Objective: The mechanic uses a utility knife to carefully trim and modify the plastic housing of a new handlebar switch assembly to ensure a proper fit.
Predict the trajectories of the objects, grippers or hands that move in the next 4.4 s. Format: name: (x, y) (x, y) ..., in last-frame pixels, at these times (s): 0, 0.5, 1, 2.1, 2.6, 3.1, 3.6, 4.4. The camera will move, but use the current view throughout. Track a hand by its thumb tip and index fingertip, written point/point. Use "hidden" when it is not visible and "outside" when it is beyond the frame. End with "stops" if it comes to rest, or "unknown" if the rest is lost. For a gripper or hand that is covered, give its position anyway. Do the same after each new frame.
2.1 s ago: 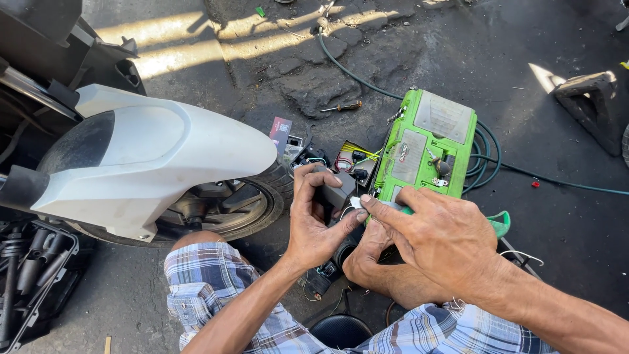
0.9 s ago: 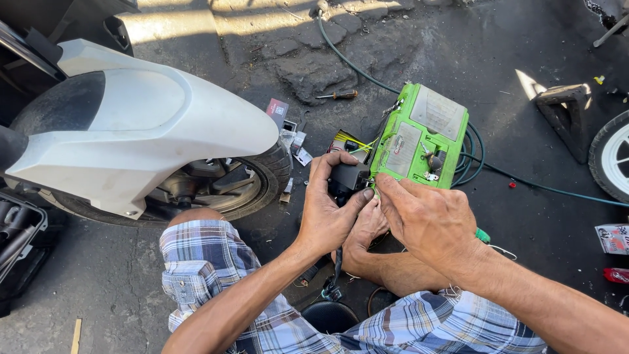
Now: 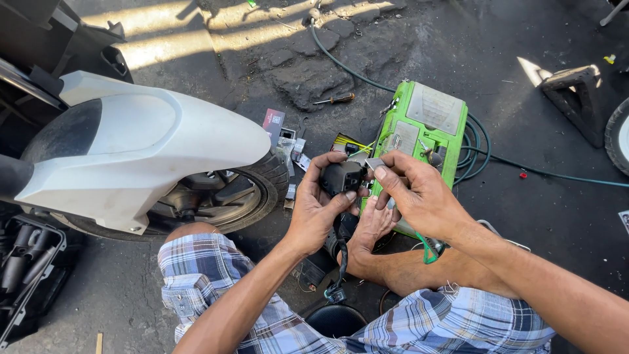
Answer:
green utility knife: (403, 208) (408, 216) (399, 204) (423, 215) (421, 209) (418, 213) (412, 217) (443, 214)
black handlebar switch housing with cable: (342, 179) (350, 183) (340, 203) (335, 211) (332, 207) (333, 212) (332, 216) (335, 223)
left hand: (352, 192)/(345, 157) (359, 198)/(353, 165) (362, 207)/(360, 185) (354, 213)/(354, 201) (351, 207)/(354, 197) (352, 211)/(355, 200) (351, 210)/(353, 200) (352, 221)/(356, 213)
right hand: (378, 171)/(368, 178) (382, 166)/(370, 171) (373, 198)/(365, 200) (361, 217)/(363, 208) (370, 214)/(367, 206) (371, 223)/(363, 208) (370, 225)/(356, 207) (381, 214)/(371, 212)

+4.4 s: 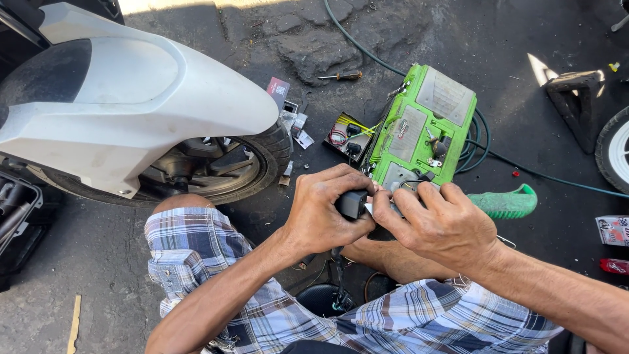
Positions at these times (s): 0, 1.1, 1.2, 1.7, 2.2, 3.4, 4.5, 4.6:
green utility knife: (467, 205) (435, 212) (435, 216) (418, 215) (428, 241) (461, 218) (436, 218) (437, 217)
right hand: (400, 199)/(389, 196) (380, 209)/(376, 185) (381, 209)/(379, 190) (376, 207)/(380, 210) (378, 206)/(387, 231) (393, 209)/(388, 201) (378, 219)/(386, 214) (379, 221)/(391, 217)

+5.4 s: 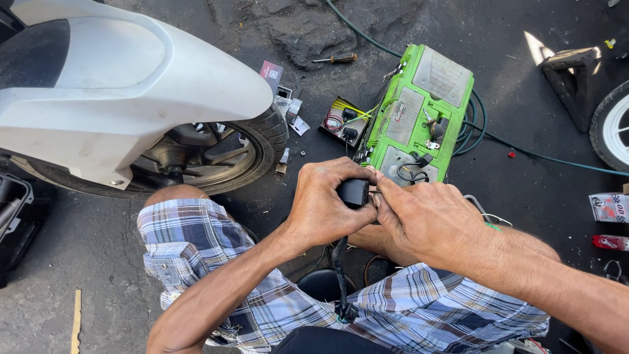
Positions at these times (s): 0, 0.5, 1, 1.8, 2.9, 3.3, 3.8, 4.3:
green utility knife: (437, 211) (424, 211) (435, 204) (432, 212) (453, 200) (455, 196) (452, 190) (446, 177)
left hand: (370, 196)/(379, 182) (372, 198)/(380, 185) (374, 187)/(380, 177) (372, 191)/(379, 183) (375, 207)/(388, 190) (377, 212)/(382, 190) (372, 215)/(374, 191) (366, 213)/(370, 190)
right hand: (378, 197)/(385, 194) (377, 199)/(389, 214) (382, 204)/(377, 193) (376, 214)/(381, 200) (389, 195)/(388, 190) (390, 195)/(390, 193) (391, 190)/(389, 192) (380, 185)/(381, 182)

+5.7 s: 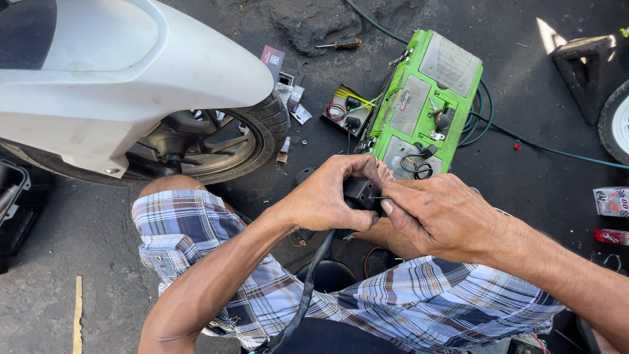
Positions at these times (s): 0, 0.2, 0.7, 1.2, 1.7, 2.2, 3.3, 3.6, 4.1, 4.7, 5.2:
green utility knife: (428, 210) (431, 214) (426, 217) (426, 241) (444, 218) (434, 221) (451, 221) (469, 216) (469, 206) (451, 211) (448, 220)
left hand: (380, 216)/(386, 191) (382, 215)/(383, 192) (376, 210)/(372, 188) (374, 205)/(375, 184) (380, 192)/(374, 180) (377, 195)/(371, 180) (381, 199)/(375, 188) (377, 203)/(370, 186) (374, 208)/(364, 186) (373, 204)/(370, 179) (379, 210)/(373, 184)
right hand: (387, 201)/(387, 210) (384, 207)/(391, 214) (385, 200)/(397, 224) (385, 194)/(394, 226) (384, 211)/(392, 201) (382, 212)/(388, 187) (399, 215)/(395, 210) (402, 204)/(400, 205) (398, 188)/(399, 196) (394, 207)/(404, 202) (387, 211)/(397, 207)

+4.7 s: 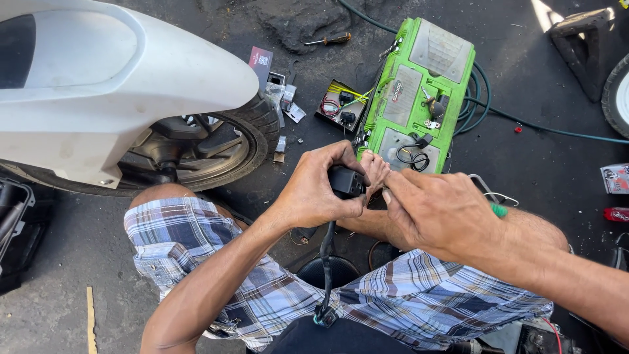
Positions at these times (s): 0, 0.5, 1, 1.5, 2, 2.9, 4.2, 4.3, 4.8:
green utility knife: (440, 200) (438, 209) (425, 216) (427, 215) (437, 213) (468, 202) (478, 195) (478, 195) hidden
black handlebar switch housing with cable: (346, 182) (351, 186) (350, 189) (348, 189) (347, 189) (350, 194) (343, 187) (339, 184) (334, 169)
left hand: (362, 198)/(358, 173) (369, 203)/(362, 178) (367, 202)/(359, 181) (365, 198)/(359, 183) (365, 199)/(359, 181) (367, 200)/(360, 188) (360, 206)/(358, 180) (360, 203)/(351, 176) (351, 174)/(346, 165)
right hand: (382, 199)/(393, 194) (376, 204)/(387, 200) (376, 211)/(385, 201) (376, 204)/(386, 210) (374, 211)/(384, 205) (402, 196)/(395, 193) (472, 147)/(468, 129) (446, 164)/(438, 138) (408, 108)/(416, 87)

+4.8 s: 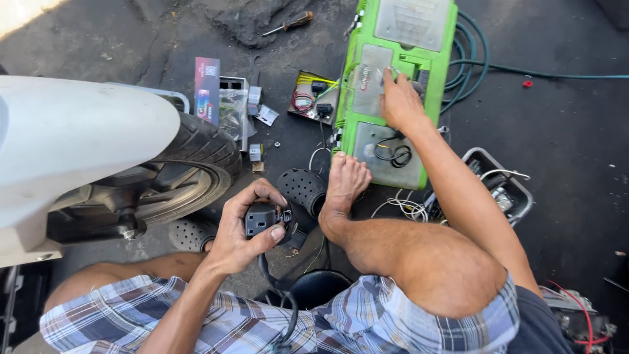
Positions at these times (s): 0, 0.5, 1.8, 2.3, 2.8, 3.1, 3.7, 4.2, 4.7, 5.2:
black handlebar switch housing with cable: (263, 220) (154, 220) (243, 243) (227, 246) (251, 227) (257, 228) (274, 242) (272, 247) (276, 252) (275, 258)
small metal switch part: hidden hidden (286, 214) (273, 206) (276, 205) (275, 201) (278, 198) (279, 204) (283, 211) (286, 206)
left hand: (281, 227)/(283, 207) (168, 223)/(184, 203) (282, 236)/(269, 211) (258, 226)/(246, 216) (265, 206)/(277, 211) (272, 206)/(281, 208) (275, 200)/(290, 205) (268, 200)/(285, 207) (271, 201)/(293, 214) (274, 209)/(281, 190)
right hand: (381, 95)/(387, 68) (340, 100)/(342, 99) (302, 213)/(301, 188) (294, 199)/(291, 176) (286, 209)/(276, 194) (284, 208)/(280, 195) (287, 207)/(279, 189) (291, 210)/(283, 193) (290, 226)/(281, 202) (294, 221)/(287, 199)

